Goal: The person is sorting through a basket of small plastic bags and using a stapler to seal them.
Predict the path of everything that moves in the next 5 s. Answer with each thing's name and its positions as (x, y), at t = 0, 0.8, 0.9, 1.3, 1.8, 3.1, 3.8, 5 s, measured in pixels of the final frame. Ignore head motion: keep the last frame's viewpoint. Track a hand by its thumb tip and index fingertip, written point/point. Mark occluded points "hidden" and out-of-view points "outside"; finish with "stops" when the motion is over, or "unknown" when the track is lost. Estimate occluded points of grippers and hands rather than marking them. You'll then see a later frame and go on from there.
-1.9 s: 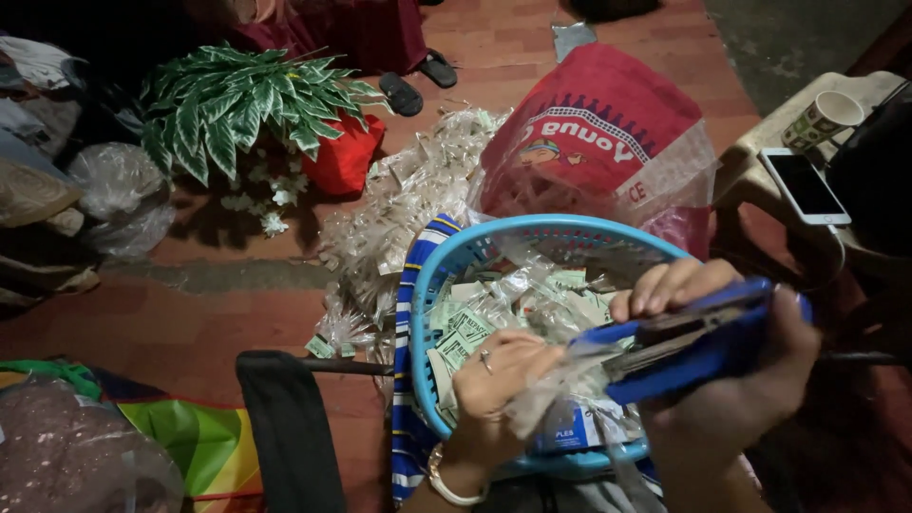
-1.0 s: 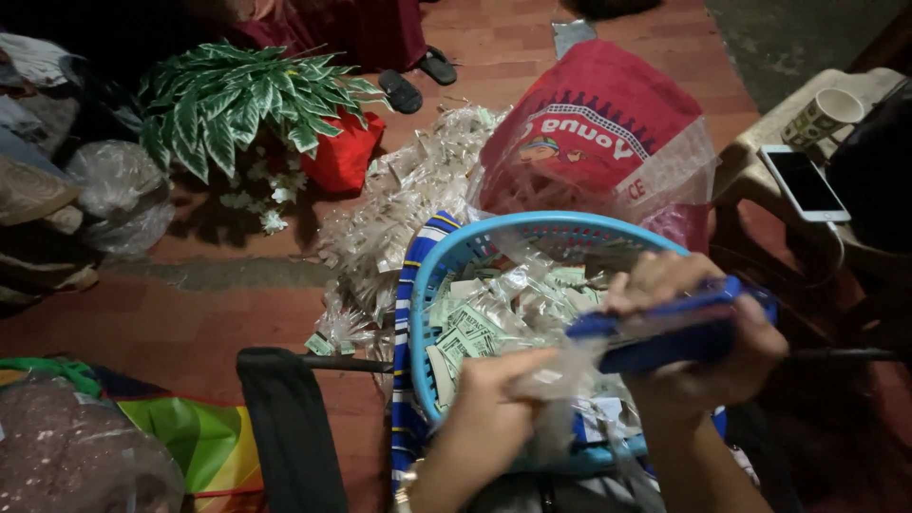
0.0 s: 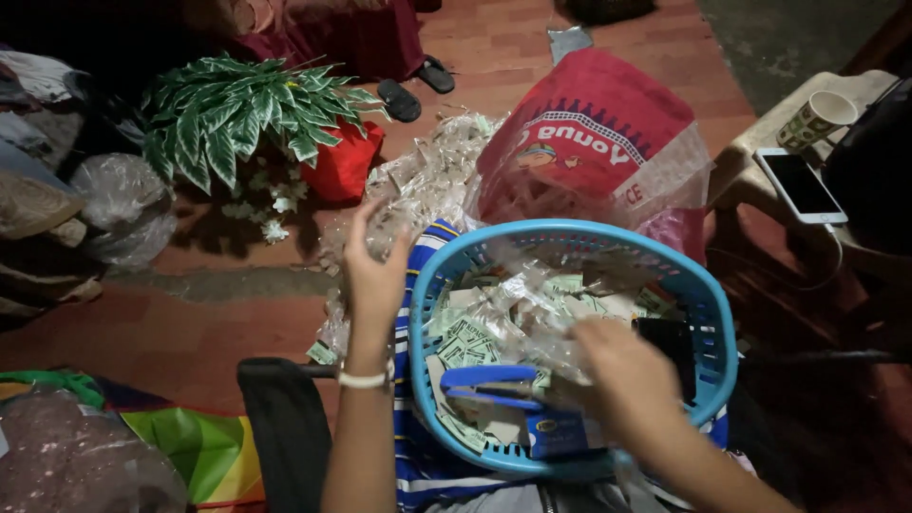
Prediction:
bunch of clear plastic bags: (549, 325) (582, 305) (580, 321) (574, 332) (589, 344) (565, 346) (522, 322) (524, 324)
left hand: (410, 225)/(390, 197) (495, 316)/(499, 295) (514, 332)/(504, 298) (534, 354)/(499, 290) (581, 336)/(580, 330) (570, 367)/(585, 376) (532, 314)/(550, 338) (535, 294)/(555, 292)
right hand: (555, 389)/(564, 340) (621, 313)/(615, 317) (620, 325)/(616, 343) (597, 325)/(602, 344) (601, 323)/(592, 319) (588, 353)/(561, 277) (581, 419)/(574, 369) (672, 382)/(652, 359)

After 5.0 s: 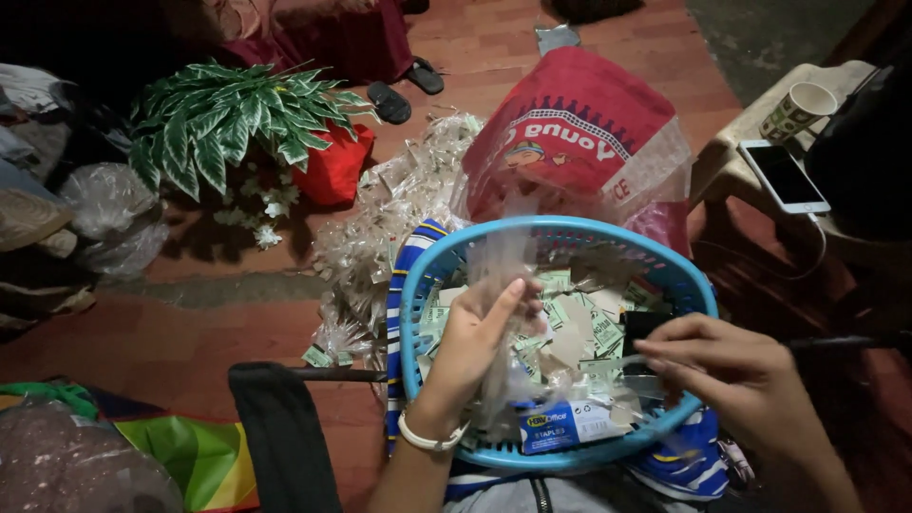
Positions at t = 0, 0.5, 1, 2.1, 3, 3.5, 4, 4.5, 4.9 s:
bunch of clear plastic bags: (503, 313) (549, 331) (555, 336) (556, 350) (546, 339) (499, 327) (505, 331) (527, 341) (531, 342)
green printed label card: hidden hidden hidden hidden hidden hidden (584, 286) (577, 310) (580, 312)
left hand: (521, 287)/(540, 285) (566, 317)/(580, 307) (543, 311)/(579, 302) (549, 330)/(590, 313) (563, 324)/(566, 298) (495, 283)/(504, 278) (506, 285)/(524, 291) (540, 306)/(546, 298) (543, 307)/(552, 300)
right hand: (656, 369)/(636, 347) (573, 350)/(580, 336) (589, 308)/(613, 304) (573, 313)/(583, 291) (559, 307)/(573, 298) (570, 356)/(574, 344) (621, 314)/(627, 303) (595, 331)/(648, 358) (596, 324)/(599, 311)

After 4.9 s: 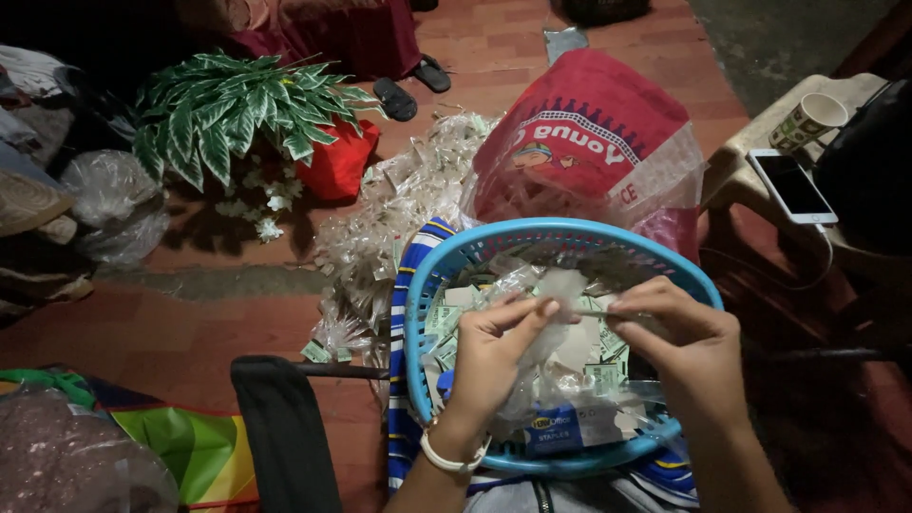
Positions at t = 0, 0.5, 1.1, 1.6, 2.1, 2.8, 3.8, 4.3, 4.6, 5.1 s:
blue stapler: (446, 383) (446, 383) (454, 389) (459, 393) (594, 294) (637, 287) (638, 293) (477, 378) (463, 365) (511, 401)
bunch of clear plastic bags: (542, 342) (535, 368) (522, 358) (391, 349) (441, 354) (563, 340) (581, 363) (404, 350) (449, 328) (498, 336)
green printed label card: (591, 313) (594, 312) (571, 300) (387, 287) (442, 286) (571, 308) (571, 335) (387, 252) (463, 272) (531, 307)
black hole punch: (643, 368) (643, 368) (643, 368) (643, 368) (643, 368) (643, 368) (643, 368) (643, 368) (643, 368) (658, 356)
left hand: (555, 308)/(564, 301) (561, 334)/(570, 318) (535, 321)/(535, 306) (362, 316)/(362, 301) (415, 309)/(428, 307) (549, 328)/(554, 311) (573, 349)/(577, 342) (376, 296)/(399, 292) (422, 296)/(434, 299) (498, 313)/(505, 305)
right hand: (607, 326)/(611, 313) (601, 333)/(634, 327) (562, 310)/(597, 283) (474, 415)/(476, 373) (604, 274)/(575, 259) (696, 236)/(627, 249) (690, 245)/(635, 273) (447, 396)/(471, 365) (463, 388)/(468, 346) (646, 354)/(674, 337)

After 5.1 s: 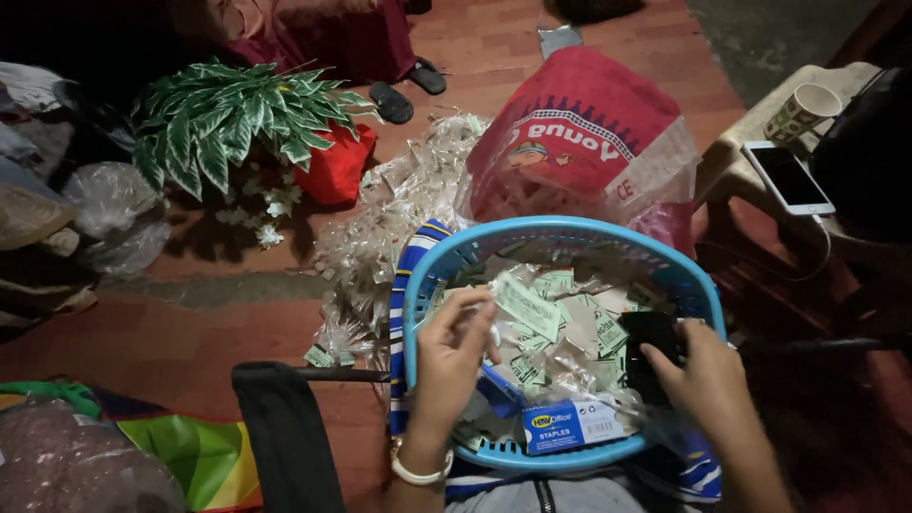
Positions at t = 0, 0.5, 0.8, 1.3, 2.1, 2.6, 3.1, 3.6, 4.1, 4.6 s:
bunch of clear plastic bags: (494, 335) (513, 335) (512, 343) (527, 350) (520, 357) (447, 367) (477, 329) (478, 319) stops
green printed label card: (526, 305) (565, 336) (563, 344) (566, 337) (570, 327) (467, 313) (504, 291) (517, 291) stops
black hole punch: (650, 349) (633, 335) (609, 343) (599, 347) (652, 343) (656, 323) (657, 335) stops
bunch of clear plastic bags: hidden hidden hidden hidden hidden (627, 400) (637, 397) (567, 305) (537, 306) (553, 319)
left hand: (493, 311)/(499, 303) (518, 344)/(537, 327) (537, 338)/(538, 336) (546, 333)/(554, 329) (533, 324)/(540, 313) (442, 317)/(438, 302) (499, 302)/(454, 251) (529, 324)/(549, 330) (487, 318)/(510, 284) (551, 348)/(562, 307)
right hand: (644, 349)/(672, 330) (636, 369)/(653, 297) (617, 379)/(623, 313) (611, 380)/(615, 317) (641, 358)/(661, 306) (645, 368)/(644, 335) (652, 382)/(638, 385) (607, 278)/(602, 244) (561, 274)/(559, 261) (533, 302)/(541, 299)

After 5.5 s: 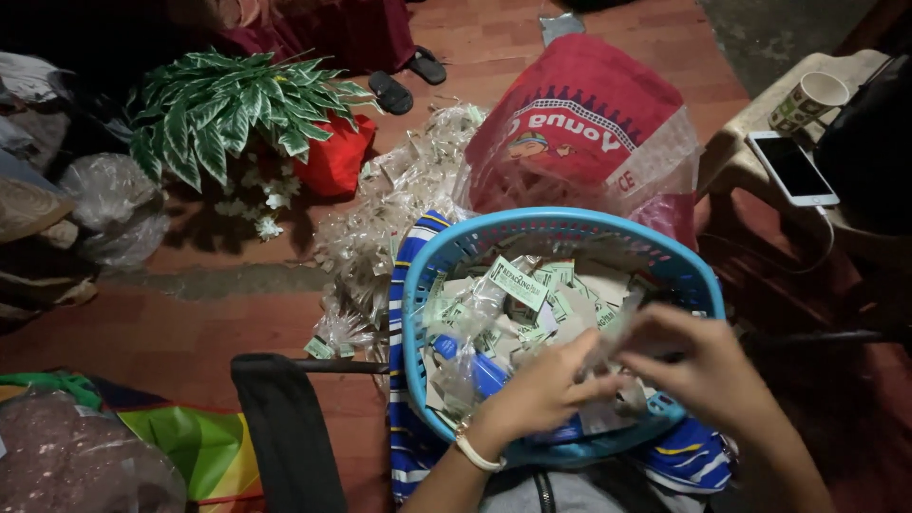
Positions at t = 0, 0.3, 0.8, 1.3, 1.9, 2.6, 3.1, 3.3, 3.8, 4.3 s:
bunch of clear plastic bags: (606, 356) (479, 303) (460, 299) (474, 308) (464, 316) (321, 330) (289, 390) (348, 325) (485, 303) (548, 345)
left hand: (626, 379)/(607, 364) (505, 304)/(525, 310) (482, 294)/(494, 296) (514, 307)/(520, 284) (474, 299)/(491, 298) (341, 308)/(377, 321) (294, 371)/(348, 353) (367, 315)/(391, 320) (521, 277)/(536, 278) (562, 298)/(584, 288)
right hand: (616, 363)/(620, 353) (530, 335)/(535, 314) (589, 296)/(580, 311) (521, 355)/(522, 370) (490, 376)/(503, 392) (468, 300)/(443, 288) (475, 315)/(467, 316) (462, 264)/(462, 263) (585, 332)/(589, 316) (580, 307)/(598, 297)

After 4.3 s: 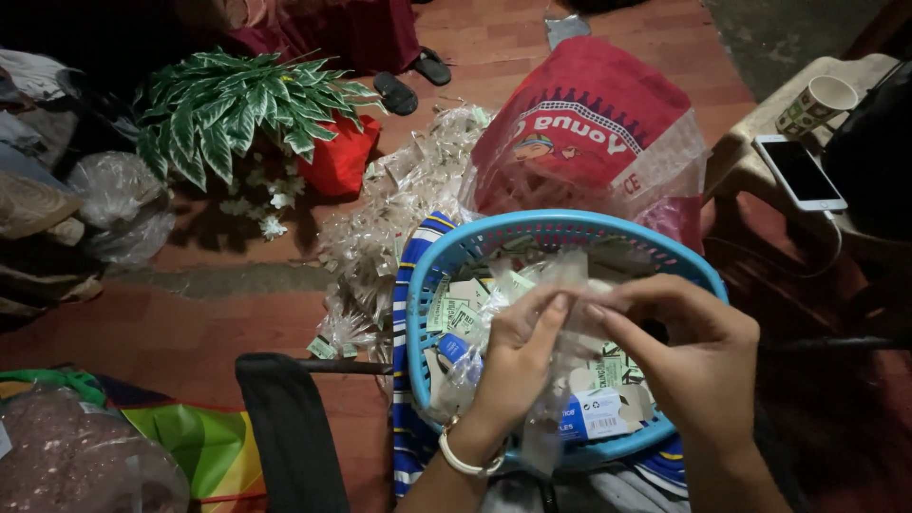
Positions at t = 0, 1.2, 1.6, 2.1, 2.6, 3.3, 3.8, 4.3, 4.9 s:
bunch of clear plastic bags: (556, 349) (572, 357) (583, 372) (575, 365) (573, 337) (577, 342) (568, 358) (450, 351) (446, 341)
left hand: (570, 301)/(592, 292) (582, 309)/(603, 301) (549, 337)/(613, 332) (584, 323)/(597, 319) (584, 310)/(587, 297) (580, 314)/(580, 301) (579, 315)/(582, 298) (439, 285)/(444, 282) (449, 280)/(457, 278)
right hand: (589, 311)/(607, 301) (595, 352)/(611, 329) (600, 322)/(608, 270) (583, 356)/(600, 338) (587, 343)/(598, 329) (598, 315)/(609, 305) (584, 291)/(594, 280) (535, 310)/(549, 296) (656, 361)/(664, 333)

